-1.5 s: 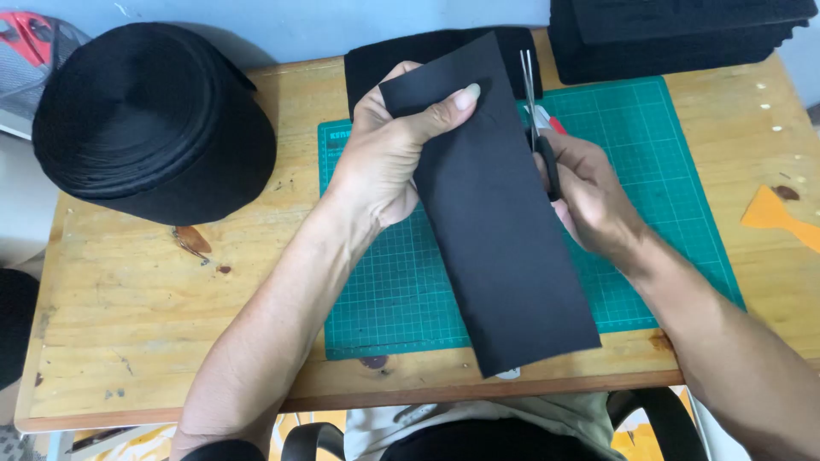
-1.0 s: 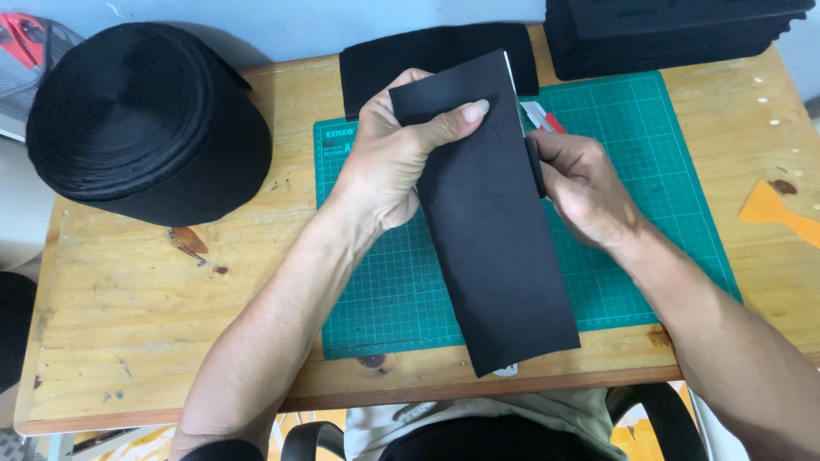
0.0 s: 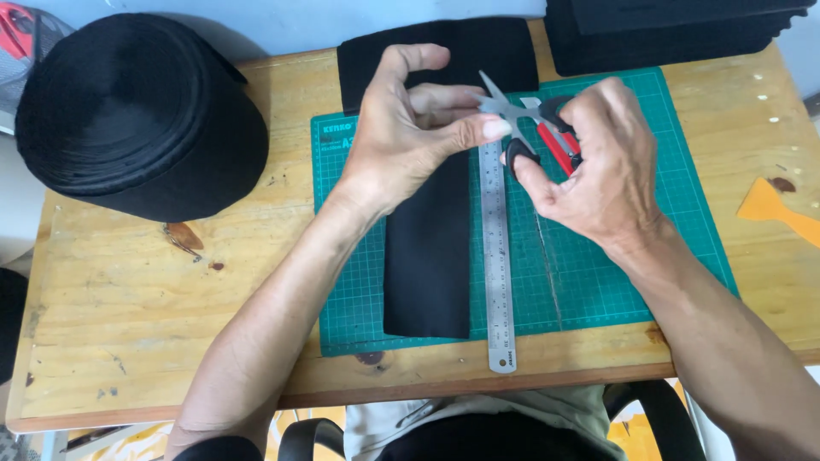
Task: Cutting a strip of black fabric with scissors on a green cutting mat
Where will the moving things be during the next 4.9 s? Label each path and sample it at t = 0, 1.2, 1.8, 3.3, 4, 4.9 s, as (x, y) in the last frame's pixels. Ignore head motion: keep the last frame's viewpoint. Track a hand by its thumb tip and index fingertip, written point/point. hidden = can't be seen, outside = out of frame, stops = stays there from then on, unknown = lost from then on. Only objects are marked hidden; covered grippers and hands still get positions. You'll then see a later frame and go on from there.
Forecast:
black fabric strip: (428, 224) (428, 224) (461, 162) (474, 119) (473, 112) (398, 60)
black-handled scissors: (523, 119) (596, 76) (658, 47) (567, 88) (567, 90) (541, 119)
left hand: (496, 132)/(449, 60) (385, 112)/(372, 47) (434, 80)/(408, 74) (459, 83)/(437, 22) (504, 131)/(464, 95) (404, 26)/(370, 5)
right hand: (516, 150)/(568, 129) (567, 98)/(582, 104) (638, 55)/(618, 63) (536, 144)/(571, 99) (534, 142)/(566, 101) (533, 157)/(521, 166)

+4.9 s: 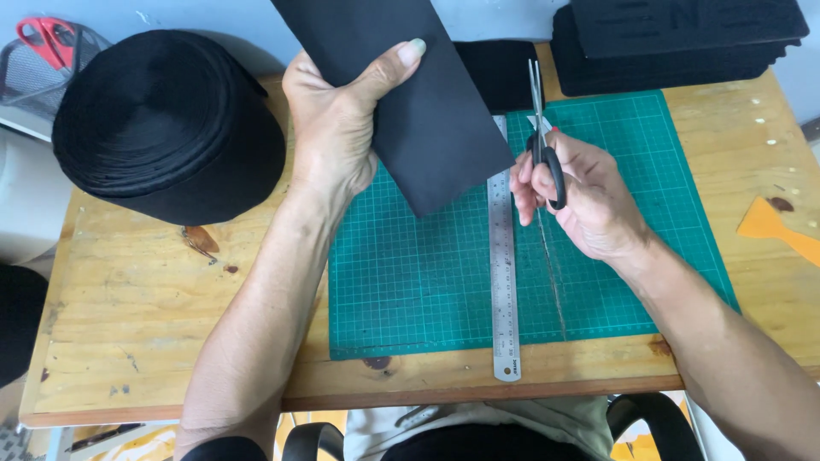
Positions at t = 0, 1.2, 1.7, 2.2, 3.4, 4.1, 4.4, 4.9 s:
black fabric strip: (410, 83) (473, 212) (492, 236) (479, 258) (480, 256) (494, 257) stops
black-handled scissors: (541, 138) (569, 121) (543, 152) (537, 158) (527, 162) stops
left hand: (416, 53)/(385, 33) (496, 126)/(480, 109) (511, 114)/(503, 107) (508, 123)/(502, 107) (507, 124)/(494, 113) stops
right hand: (534, 173)/(522, 181) (547, 156)/(545, 154) (536, 186)/(499, 158) (531, 192)/(512, 198) (525, 196)/(506, 208) (514, 192)/(499, 196) (511, 197)/(485, 186) (513, 195)/(491, 197)

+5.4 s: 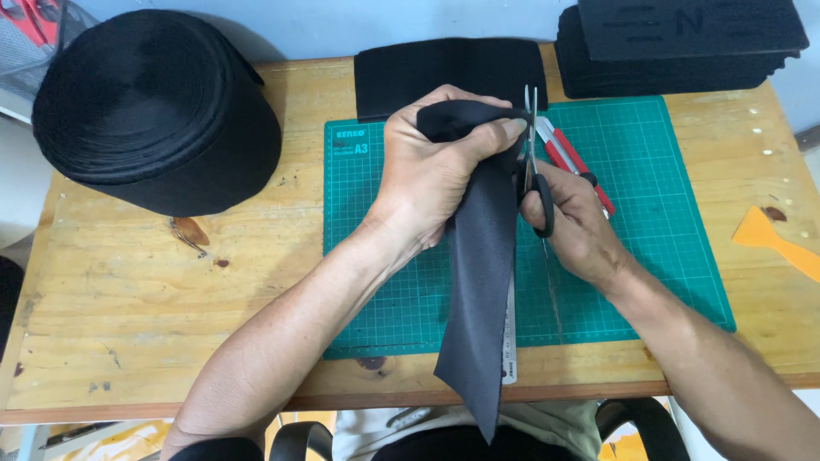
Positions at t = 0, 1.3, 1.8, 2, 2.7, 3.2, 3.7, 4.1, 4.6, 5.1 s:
black fabric strip: (482, 256) (460, 252) (445, 250) (439, 248) (423, 246) (422, 248) (441, 236) (453, 238) (426, 248) (430, 267)
black-handled scissors: (533, 163) (528, 169) (526, 174) (522, 175) (517, 179) (520, 180) (550, 155) (561, 145) (538, 175) (544, 145)
left hand: (520, 123)/(506, 111) (516, 132)/(504, 120) (511, 142)/(505, 124) (505, 143)/(502, 125) (498, 148)/(495, 129) (501, 153)/(500, 135) (503, 117)/(495, 99) (517, 119)/(508, 93) (511, 140)/(504, 115) (526, 178)/(502, 162)
right hand: (524, 201)/(504, 204) (527, 203)/(504, 220) (528, 212)/(504, 223) (526, 211)/(506, 229) (522, 217)/(506, 231) (529, 215)/(506, 230) (544, 197)/(520, 212) (556, 188)/(539, 202) (546, 219)/(525, 222) (525, 189)/(552, 151)

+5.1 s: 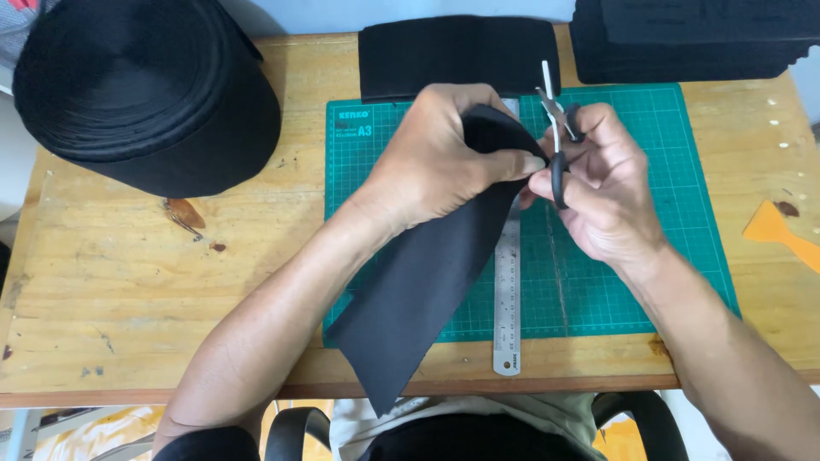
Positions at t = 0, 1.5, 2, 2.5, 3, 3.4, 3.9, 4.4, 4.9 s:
black fabric strip: (436, 256) (463, 167) (469, 173) (465, 174) (457, 174) (454, 177) (444, 179) (434, 177) (423, 170)
black-handled scissors: (559, 132) (546, 121) (536, 125) (531, 126) (528, 130) (529, 135) (525, 138) (521, 140) (535, 128)
left hand: (541, 166)/(516, 148) (531, 63)/(507, 39) (525, 77)/(503, 60) (521, 80)/(498, 60) (515, 88)/(496, 61) (514, 96)/(505, 69) (512, 99)/(493, 74) (504, 104)/(488, 79) (501, 100)/(487, 71)
right hand: (537, 178)/(567, 139) (551, 166)/(514, 176) (538, 160)/(506, 174) (530, 164)/(507, 181) (531, 171)/(512, 191) (529, 171)/(509, 191) (528, 178)/(515, 198) (526, 178)/(516, 204) (527, 168)/(527, 193)

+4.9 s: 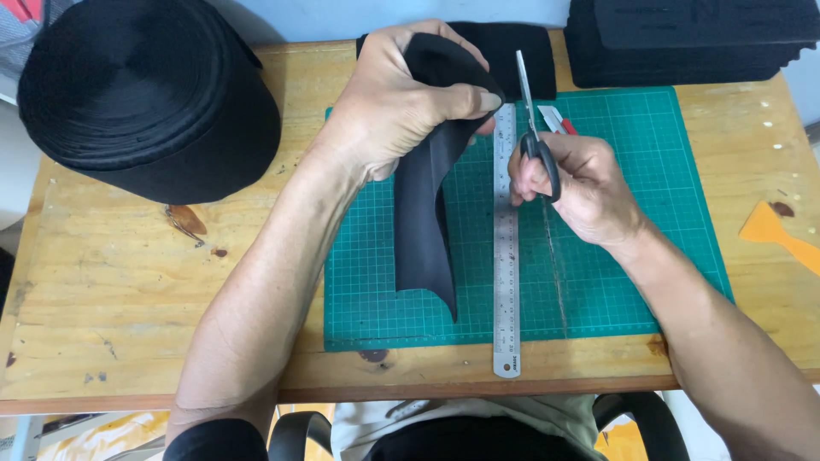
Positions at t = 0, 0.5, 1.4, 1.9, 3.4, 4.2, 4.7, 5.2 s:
black fabric strip: (423, 173) (464, 179) (495, 146) (502, 151) (437, 104) (367, 37) (360, 30) (372, 21)
black-handled scissors: (533, 131) (614, 80) (578, 95) (588, 88) (609, 76) (582, 94) (551, 133) (550, 129)
left hand: (499, 104)/(485, 76) (525, 89)/(504, 84) (491, 22)/(491, 4) (512, 41)/(503, 22) (560, 120)/(540, 64) (525, 72)/(491, 69) (536, 76)/(514, 95) (541, 80)/(518, 110)
right hand: (526, 170)/(525, 195) (569, 129)/(591, 85) (533, 149)/(568, 107) (544, 142)/(572, 109) (557, 119)/(603, 95) (558, 130)/(548, 141) (539, 168)/(526, 178) (539, 167)/(516, 168)

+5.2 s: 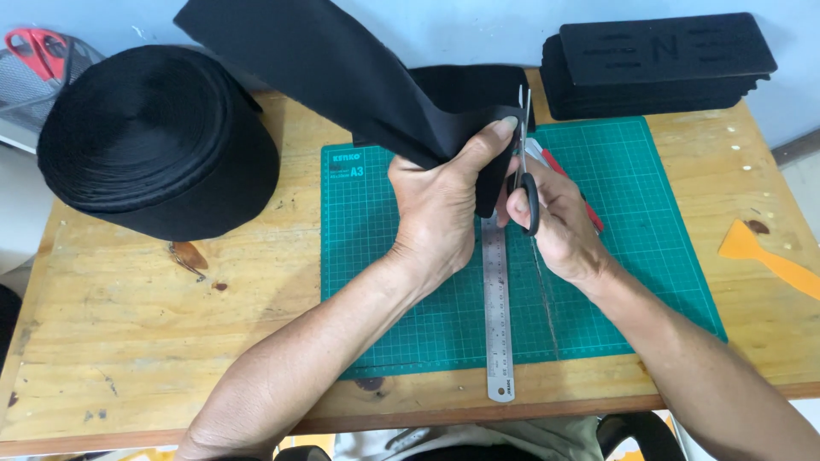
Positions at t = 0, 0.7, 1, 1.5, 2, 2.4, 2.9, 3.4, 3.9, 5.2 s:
black fabric strip: (356, 79) (357, 79) (354, 78) (367, 74) (356, 78) (378, 73) (393, 73) (414, 73) (417, 73) (427, 79)
left hand: (509, 123)/(490, 150) (508, 125)/(495, 158) (505, 125)/(488, 149) (507, 127)/(482, 146) (507, 123)/(493, 138) (503, 124)/(489, 135) (507, 127)/(482, 138) (509, 128)/(484, 132) (505, 129)/(481, 127) (500, 133)/(452, 147)
right hand: (515, 199)/(497, 199) (520, 195)/(499, 204) (514, 198)/(498, 208) (516, 197)/(499, 210) (512, 202)/(494, 199) (513, 202)/(496, 214) (517, 198)/(499, 217) (518, 197)/(500, 219) (515, 202)/(498, 219) (523, 207)/(503, 227)

